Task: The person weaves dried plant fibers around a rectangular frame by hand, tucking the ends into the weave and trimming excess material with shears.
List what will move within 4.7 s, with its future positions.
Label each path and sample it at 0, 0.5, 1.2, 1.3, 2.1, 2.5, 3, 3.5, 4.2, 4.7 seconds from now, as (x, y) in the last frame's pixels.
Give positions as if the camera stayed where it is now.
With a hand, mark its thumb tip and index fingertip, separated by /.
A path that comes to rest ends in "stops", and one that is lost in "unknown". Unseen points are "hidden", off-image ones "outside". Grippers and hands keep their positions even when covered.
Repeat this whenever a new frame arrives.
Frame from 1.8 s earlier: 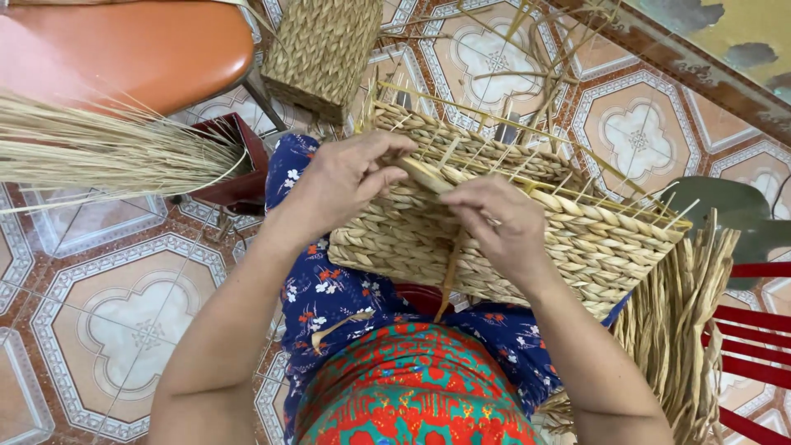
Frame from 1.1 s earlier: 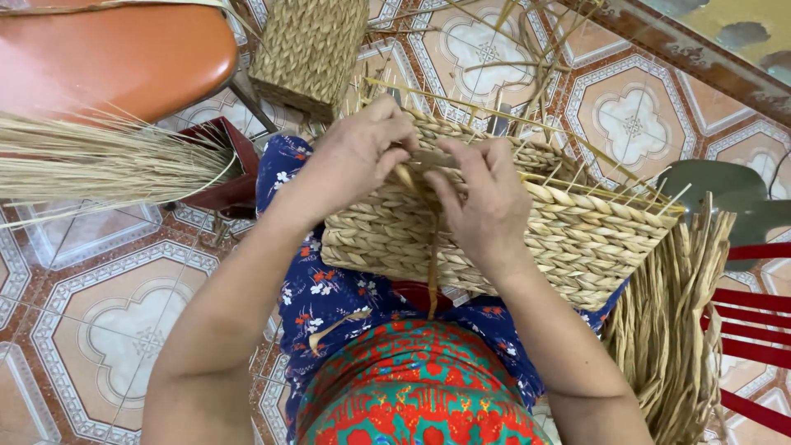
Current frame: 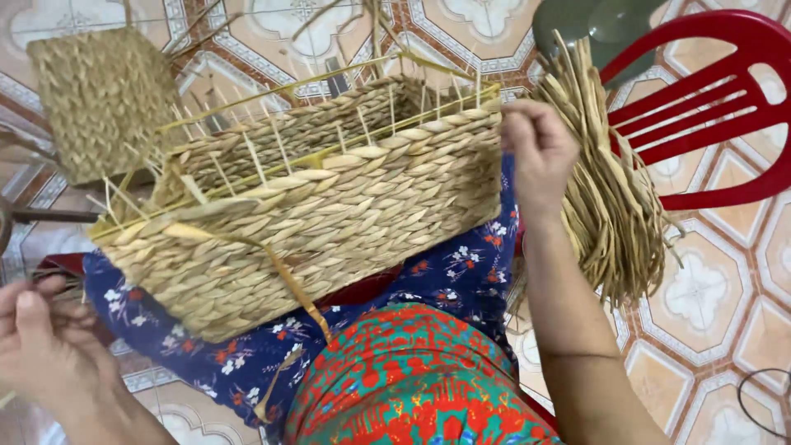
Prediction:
large rectangular woven basket: (315, 210) (306, 212) (306, 207) (308, 208) (290, 210) stops
orange-tan dried fiber strand: (272, 256) (272, 256) (272, 256) (272, 256) (272, 256) (272, 256) (272, 256) (276, 275) (371, 210) (201, 121)
pale dried fiber strand with thin tail: hidden hidden hidden hidden (587, 59) (370, 238) (338, 230) (183, 224) (316, 247) (310, 302)
left hand: (33, 298)/(30, 289) (102, 304)/(103, 302) (114, 296)/(113, 294) (112, 297)/(113, 295) (116, 322)/(102, 314) (244, 279)/(246, 265) (161, 231)/(137, 225) (169, 262)/(152, 259) (186, 242)/(168, 212) (184, 214)/(174, 210)
right hand: (514, 116)/(507, 110) (596, 156)/(604, 153) (601, 129)/(607, 122) (604, 125)/(607, 122) (617, 140)/(621, 130) (283, 279)/(263, 253) (204, 214)/(198, 201) (181, 227)/(173, 210) (257, 187)/(254, 197) (206, 244)/(196, 237)

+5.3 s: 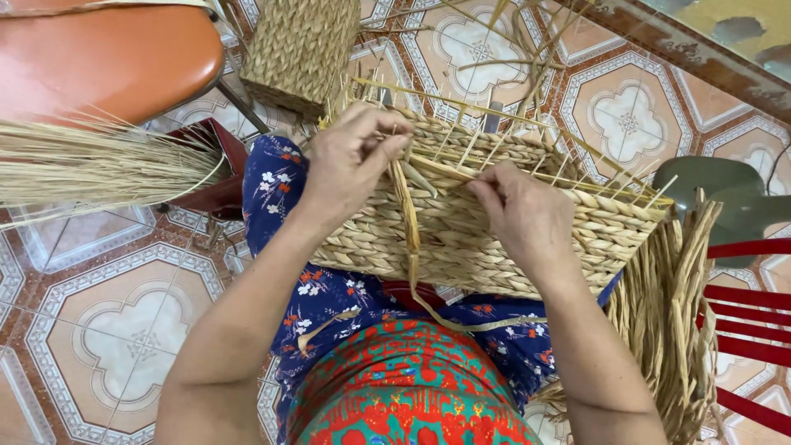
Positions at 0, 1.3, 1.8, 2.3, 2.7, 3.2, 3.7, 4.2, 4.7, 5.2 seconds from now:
orange-tan dried fiber strand: (476, 179) (440, 182) (442, 204) (436, 230) (438, 227) (424, 222) (542, 169) (487, 182) (491, 194) (530, 214)
pale dried fiber strand with thin tail: (414, 266) (513, 196) (487, 213) (467, 212) (476, 259) (460, 191) (461, 252) (444, 265) (450, 263) (506, 237)
left hand: (403, 144)/(407, 138) (417, 160)/(416, 146) (416, 154)/(421, 140) (427, 166)/(430, 157) (447, 160)/(459, 152) (430, 163)/(433, 149) (441, 168)/(436, 156) (449, 173)/(449, 166) (452, 165)/(459, 148) (436, 161)/(444, 132)
right hand: (474, 186)/(487, 180) (452, 186)/(461, 143) (456, 177)/(464, 171) (442, 196)/(461, 175) (483, 190)/(490, 179) (425, 233)/(433, 218) (479, 205)/(477, 185) (483, 187)/(486, 169) (501, 212)/(520, 216) (501, 244)/(497, 219)

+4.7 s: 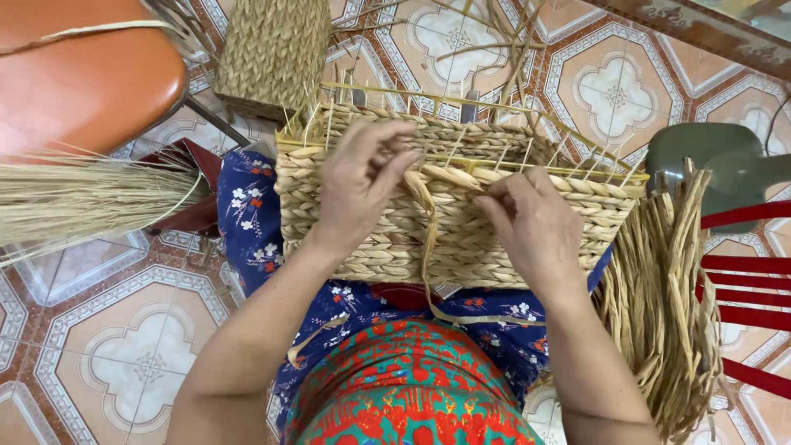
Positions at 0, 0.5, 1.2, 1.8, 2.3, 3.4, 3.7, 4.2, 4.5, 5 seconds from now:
orange-tan dried fiber strand: (470, 183) (508, 201) (448, 202) (454, 224) (455, 231) (470, 206) (467, 204) (466, 203) (461, 192) (455, 191)
pale dried fiber strand with thin tail: (428, 260) (484, 229) (496, 153) (532, 183) (503, 267) (504, 258) (503, 250) (504, 245) stops
left hand: (419, 160)/(424, 142) (402, 157)/(408, 127) (429, 174)/(428, 158) (436, 168)/(432, 159) (455, 169)/(454, 164) (450, 203)/(453, 189) (446, 210)/(446, 197) (447, 211)/(444, 199) (448, 206)/(445, 194) (445, 203)/(446, 188)
right hand: (478, 201)/(498, 203) (480, 234)/(475, 209) (464, 180)/(469, 135) (466, 198)/(462, 191) (497, 196)/(505, 187) (503, 205)/(502, 201) (489, 195)/(489, 187) (494, 195)/(496, 185) (479, 182)/(470, 166) (459, 165)/(439, 165)

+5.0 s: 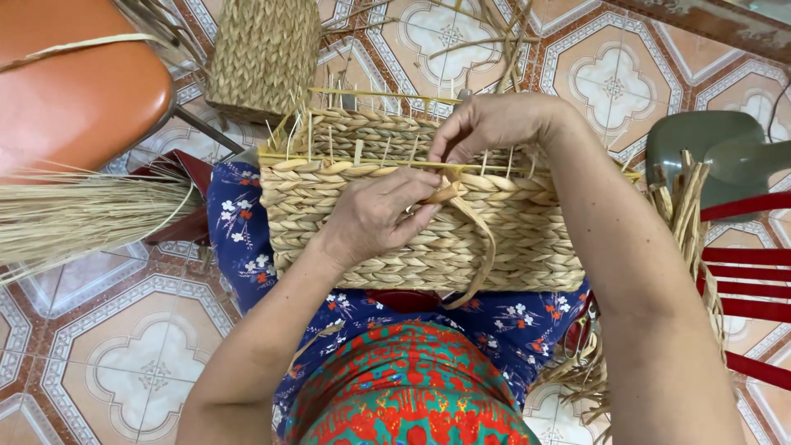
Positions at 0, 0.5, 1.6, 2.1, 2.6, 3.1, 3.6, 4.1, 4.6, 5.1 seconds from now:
large rectangular woven basket: (439, 198) (435, 196) (435, 200) (425, 195) (432, 200) (434, 204) (431, 205) (422, 205) stops
orange-tan dried fiber strand: (445, 193) (470, 145) (506, 151) (496, 128) (473, 245) (507, 218) (492, 228) (478, 237) (479, 237) hidden
pale dried fiber strand with thin tail: (491, 245) (495, 244) (495, 244) (495, 244) (463, 268) (514, 280) (558, 228) (517, 189) (514, 206) (501, 189)
left hand: (435, 207)/(434, 192) (428, 191)/(425, 154) (493, 169)/(508, 144) (498, 167)/(493, 157) (440, 210)/(449, 202) (430, 221)/(452, 187) (440, 188)/(447, 172) (456, 193)/(473, 175) (459, 176)/(458, 172) (475, 188)/(473, 180)
right hand: (450, 166)/(430, 167) (496, 128)/(490, 121) (508, 158)/(490, 157) (504, 130)/(488, 122) (471, 229)/(473, 203) (546, 292)/(491, 286) (482, 183)/(477, 162) (520, 202)/(536, 167) (522, 224)/(534, 205) (487, 201)/(487, 180)

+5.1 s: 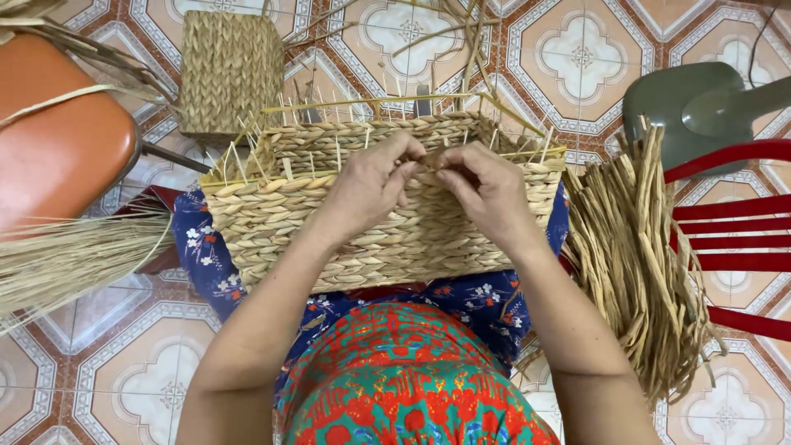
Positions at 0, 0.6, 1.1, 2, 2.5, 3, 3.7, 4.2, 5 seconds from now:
large rectangular woven basket: (381, 198) (379, 195) (387, 199) (365, 192) (369, 192) (391, 186) (377, 185) stops
pale dried fiber strand with thin tail: (451, 167) (456, 189) (499, 203) (499, 203) (499, 203) (499, 203) (457, 188) (449, 186) (453, 204)
long yellowish dried fiber strand: hidden hidden hidden hidden hidden (702, 182) (567, 211) (558, 207) (560, 211)
left hand: (423, 169)/(421, 163) (423, 164)/(435, 149) (254, 181)/(247, 161) (200, 195)/(201, 170) (201, 198)/(199, 174) (362, 221)/(359, 196) (428, 173)/(429, 150) (409, 191)/(412, 181) (431, 162)/(429, 151)
right hand: (440, 180)/(437, 160) (465, 183)/(475, 172) (573, 177)/(569, 167) (576, 180)/(565, 170) (664, 201)/(668, 200) (732, 202)/(738, 188) (470, 181)/(473, 164) (445, 180)/(451, 160) (463, 213)/(469, 199)

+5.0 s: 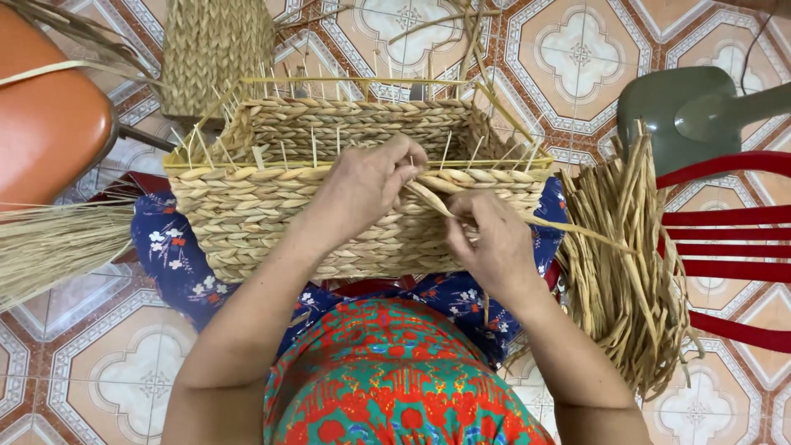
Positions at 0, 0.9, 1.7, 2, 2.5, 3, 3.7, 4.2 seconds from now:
pale dried fiber strand with thin tail: (442, 208) (519, 163) (498, 180) (506, 183) (463, 193) (542, 189) (485, 210) (525, 160)
long yellowish dried fiber strand: (550, 224) (541, 270) (480, 253) (463, 198) (582, 193) (487, 193) (520, 187) (506, 187)
left hand: (419, 165)/(417, 153) (423, 165)/(422, 158) (425, 172)/(424, 146) (444, 178)/(445, 162) (446, 178)/(447, 164) (459, 173)/(463, 165) (469, 176)/(470, 166) (471, 175)/(469, 163)
right hand: (451, 219)/(457, 205) (440, 195)/(442, 187) (510, 201)/(533, 183) (460, 214)/(469, 176) (481, 185)/(490, 150) (479, 195)/(490, 168) (498, 232)/(516, 215) (507, 194)/(504, 175)

